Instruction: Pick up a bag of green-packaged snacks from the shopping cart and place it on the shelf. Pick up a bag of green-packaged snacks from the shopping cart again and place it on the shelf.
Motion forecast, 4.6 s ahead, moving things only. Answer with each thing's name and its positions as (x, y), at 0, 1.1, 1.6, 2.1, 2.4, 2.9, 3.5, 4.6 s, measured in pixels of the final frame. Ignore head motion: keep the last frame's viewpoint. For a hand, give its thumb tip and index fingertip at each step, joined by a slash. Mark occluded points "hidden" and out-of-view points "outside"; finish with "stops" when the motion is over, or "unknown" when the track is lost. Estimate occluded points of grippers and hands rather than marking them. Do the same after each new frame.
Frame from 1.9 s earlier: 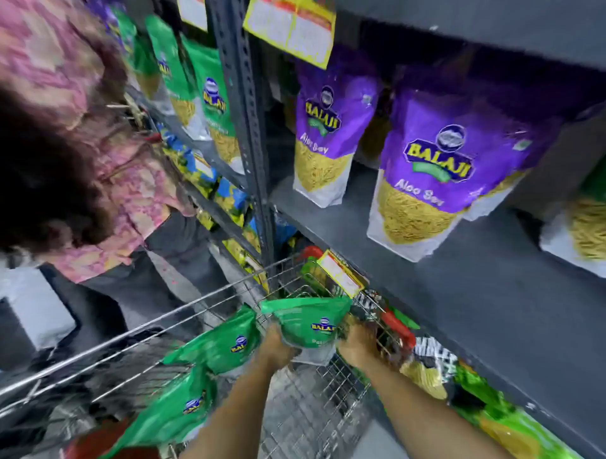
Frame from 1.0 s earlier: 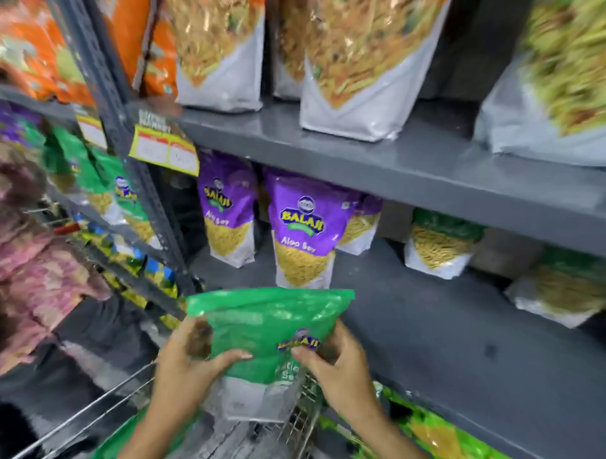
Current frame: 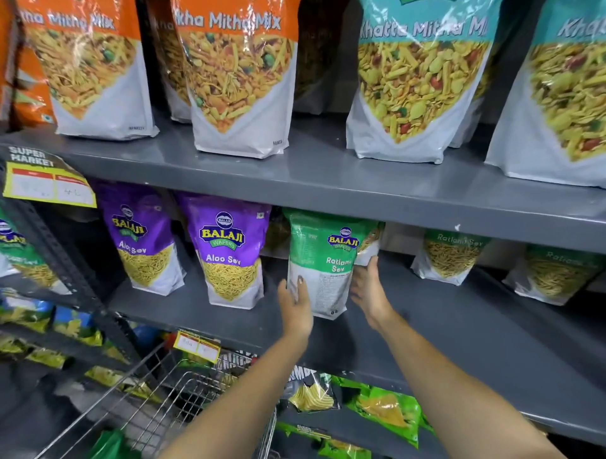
green Balaji Ratlami Sev bag: outside outside outside outside outside outside (215, 386) (466, 292)
left hand: (304, 276)/(292, 278) (312, 278)/(288, 271) (301, 263)/(308, 265) (172, 418)/(172, 405) outside outside (217, 422)/(176, 381) (432, 316)/(410, 293)
right hand: (372, 257)/(341, 265) (352, 272)/(334, 270) (342, 296)/(348, 283) (259, 355)/(260, 333) outside/(171, 431) outside (226, 402)/(244, 399) (500, 277)/(469, 282)

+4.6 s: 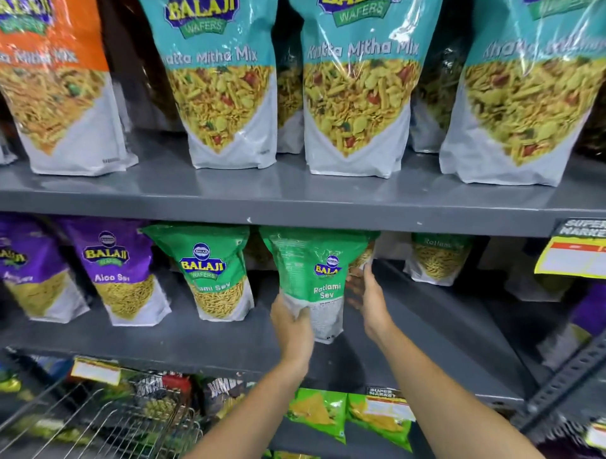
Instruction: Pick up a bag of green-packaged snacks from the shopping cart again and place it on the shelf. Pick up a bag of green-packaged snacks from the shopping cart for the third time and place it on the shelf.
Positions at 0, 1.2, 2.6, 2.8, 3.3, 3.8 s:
green Balaji Ratlami Sev bag: (316, 279) (304, 271) hidden hidden hidden (300, 268)
green Balaji Ratlami Sev bag: outside outside outside outside outside (85, 396)
left hand: (307, 308)/(292, 289) (309, 305)/(291, 284) outside outside outside (88, 448)/(55, 449)
right hand: (359, 263)/(343, 272) (334, 295)/(327, 287) outside outside outside (136, 422)/(137, 420)

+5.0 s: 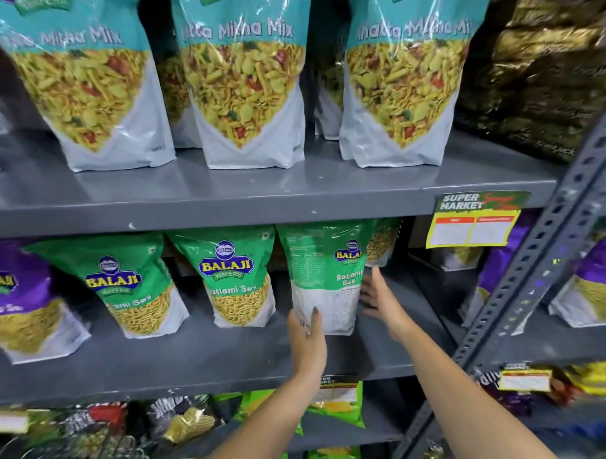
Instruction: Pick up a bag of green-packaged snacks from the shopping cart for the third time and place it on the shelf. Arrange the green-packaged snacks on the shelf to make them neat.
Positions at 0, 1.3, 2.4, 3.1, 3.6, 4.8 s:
green Balaji Ratlami Sev bag: (230, 275) (230, 275) (230, 275) (230, 275) (239, 273) (271, 271)
green Balaji Ratlami Sev bag: (327, 274) (329, 270) (371, 271) (396, 269) stops
left hand: (317, 310)/(298, 305) (343, 318)/(306, 287) (371, 320)/(344, 283) (243, 291)/(216, 285) (235, 282)/(221, 279) (164, 330)/(107, 297)
right hand: (372, 267)/(352, 275) (358, 284)/(365, 278) (434, 247)/(435, 243) (331, 322)/(330, 299) (248, 307)/(263, 280) (169, 269)/(172, 262)

